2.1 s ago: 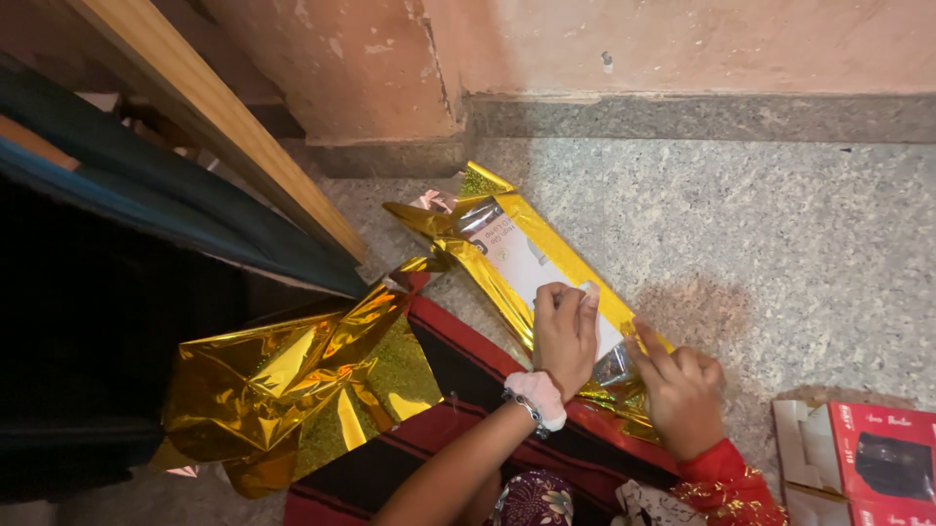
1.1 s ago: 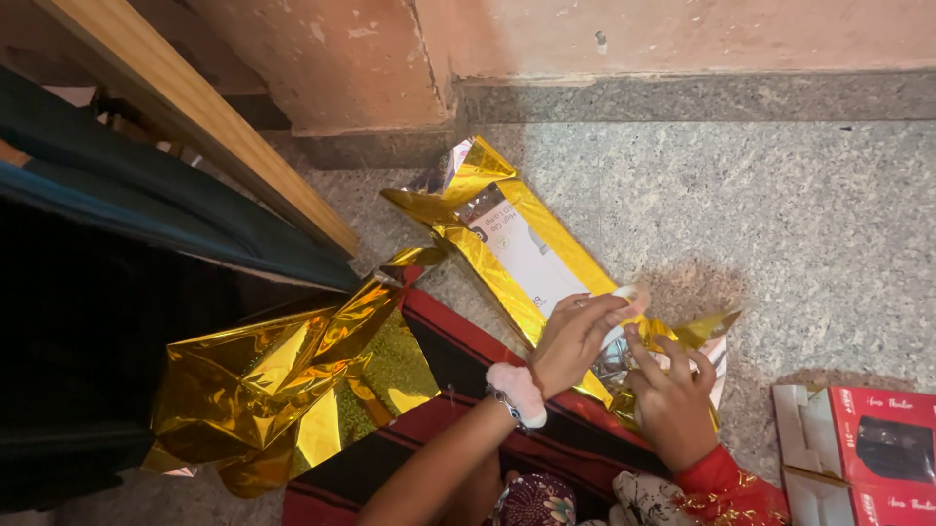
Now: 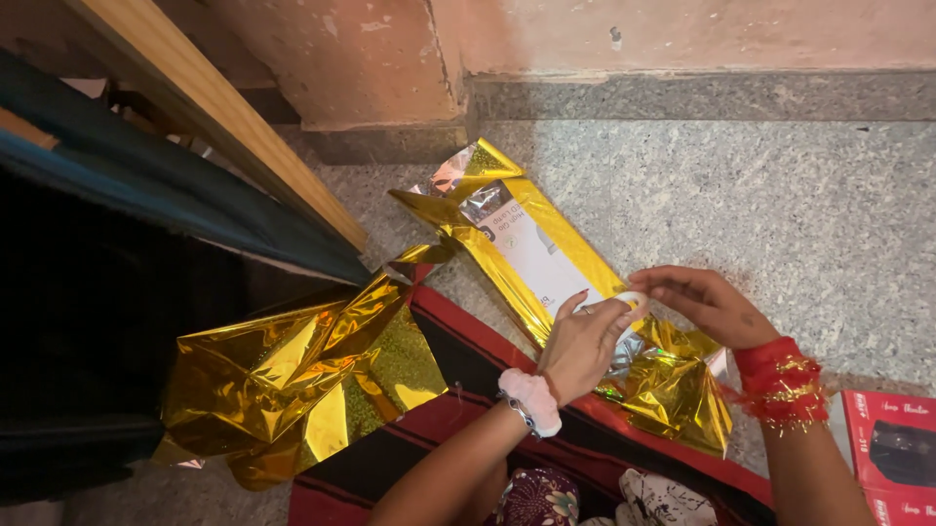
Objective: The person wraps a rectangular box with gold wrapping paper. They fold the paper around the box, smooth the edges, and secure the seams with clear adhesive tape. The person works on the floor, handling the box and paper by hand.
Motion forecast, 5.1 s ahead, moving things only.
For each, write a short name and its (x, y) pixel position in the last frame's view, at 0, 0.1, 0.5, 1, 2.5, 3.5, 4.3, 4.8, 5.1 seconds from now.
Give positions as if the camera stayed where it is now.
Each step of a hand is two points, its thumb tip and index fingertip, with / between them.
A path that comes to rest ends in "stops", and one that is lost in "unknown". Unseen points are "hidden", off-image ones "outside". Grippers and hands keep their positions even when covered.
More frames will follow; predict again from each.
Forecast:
small roll of clear tape: (630, 305) (632, 305) (629, 305) (626, 306) (602, 336) (604, 320) hidden hidden hidden
left hand: (624, 319)/(634, 310) (624, 318)/(636, 306) (623, 317)/(636, 303) (625, 317)/(630, 312) (624, 339)/(603, 350) (641, 330)/(608, 354) (636, 329)/(594, 358) (637, 330)/(596, 362) (636, 335)/(600, 364)
right hand: (658, 297)/(637, 282) (655, 298)/(638, 282) (671, 292)/(660, 271) (668, 301)/(669, 276) (640, 315)/(669, 275) (646, 313)/(653, 281) (650, 318)/(656, 305) (657, 305)/(654, 296) (632, 342)/(652, 294)

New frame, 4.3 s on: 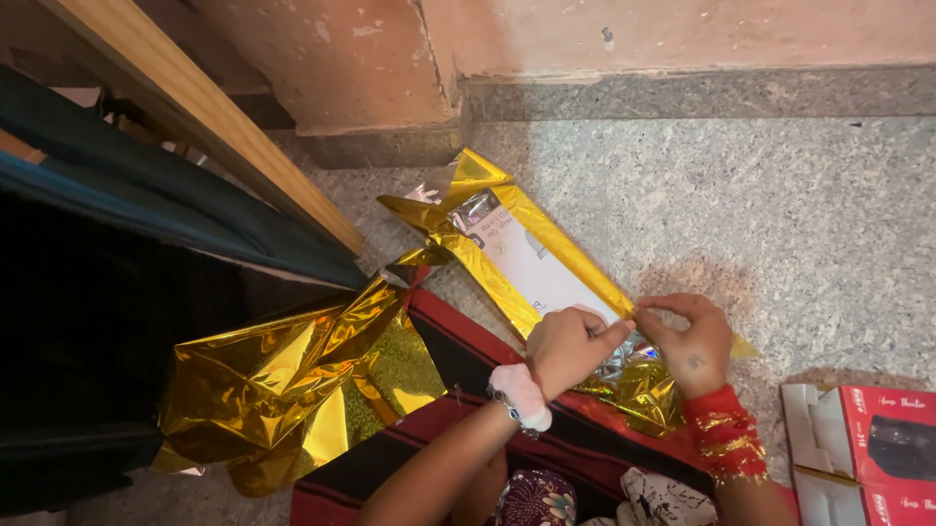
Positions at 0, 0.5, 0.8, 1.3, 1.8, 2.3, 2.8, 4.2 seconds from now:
left hand: (630, 327)/(590, 356) (631, 328)/(591, 360) (630, 333)/(596, 362) (620, 333)/(594, 357) (616, 336)/(592, 348) (613, 337)/(589, 346) (610, 342)/(587, 359) (616, 349)/(586, 351)
right hand: (644, 316)/(650, 303) (651, 302)/(647, 293) (627, 339)/(646, 292) (622, 344)/(641, 307) (620, 345)/(631, 314) (612, 345)/(634, 309) (601, 344)/(630, 311) (616, 356)/(629, 320)

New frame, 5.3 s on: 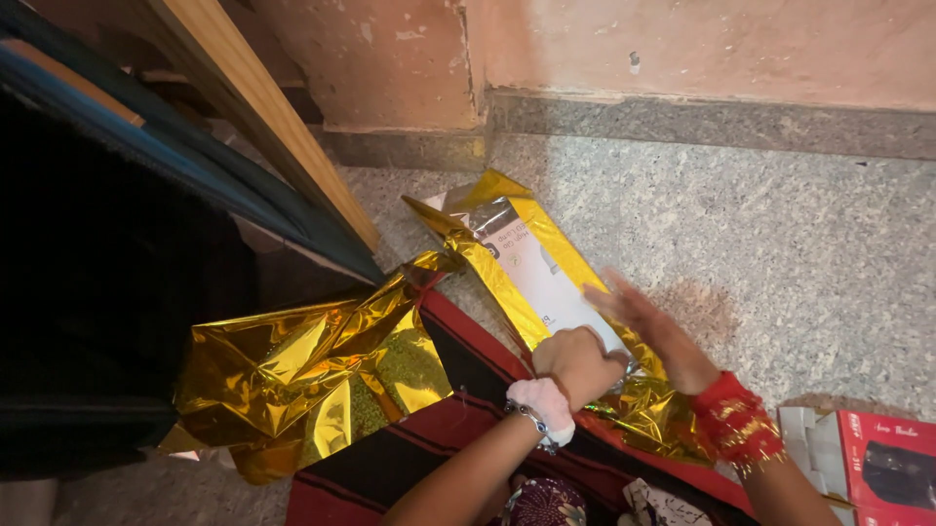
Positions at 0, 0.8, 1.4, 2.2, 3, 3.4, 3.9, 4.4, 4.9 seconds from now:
left hand: (623, 358)/(596, 361) (627, 357)/(601, 366) (625, 365)/(607, 392) (619, 372)/(603, 397) (614, 352)/(596, 381) stops
right hand: (647, 316)/(609, 270) (658, 358)/(672, 312) (643, 377)/(650, 360) (633, 382)/(638, 375) (626, 359)/(637, 362) (620, 355)/(633, 359) (623, 359)/(633, 359) (621, 365)/(625, 352) (614, 369)/(623, 354)

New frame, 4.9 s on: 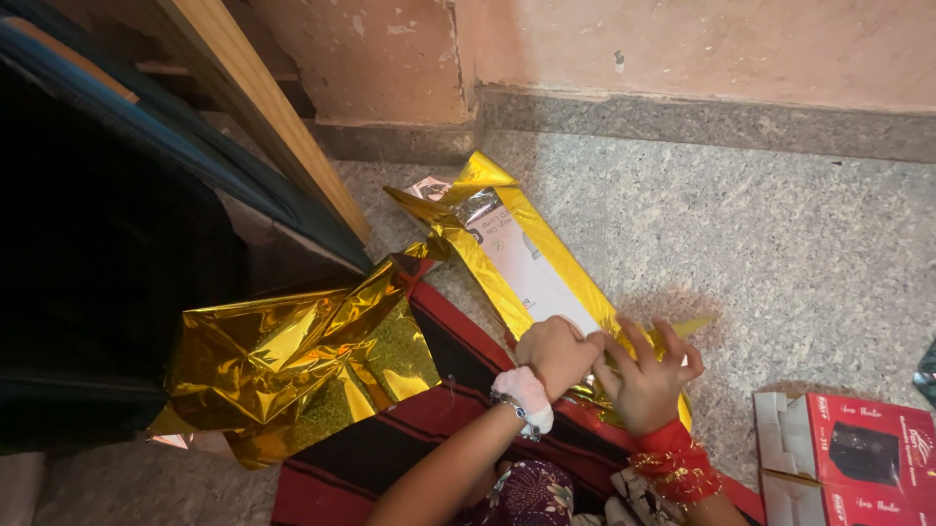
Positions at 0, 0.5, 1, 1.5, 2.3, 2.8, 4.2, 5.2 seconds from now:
white rectangular box: (532, 278) (533, 276) (532, 266) (533, 253) (528, 249) (532, 251) (539, 261) (539, 260)
gold wrapping paper sheet: (559, 260) (559, 258) (559, 248) (556, 234) (554, 231) (558, 232) (563, 241) (563, 241)
left hand: (601, 334)/(586, 362) (603, 335)/(587, 362) (604, 317)/(583, 348) (597, 296)/(579, 324) (595, 301)/(575, 326) (596, 301)/(575, 328) stops
right hand: (600, 356)/(609, 341) (600, 356)/(609, 339) (610, 334)/(607, 321) (613, 326)/(616, 308) (602, 418)/(627, 410) (611, 414)/(625, 417) (607, 317)/(616, 306) (624, 334)/(608, 291)

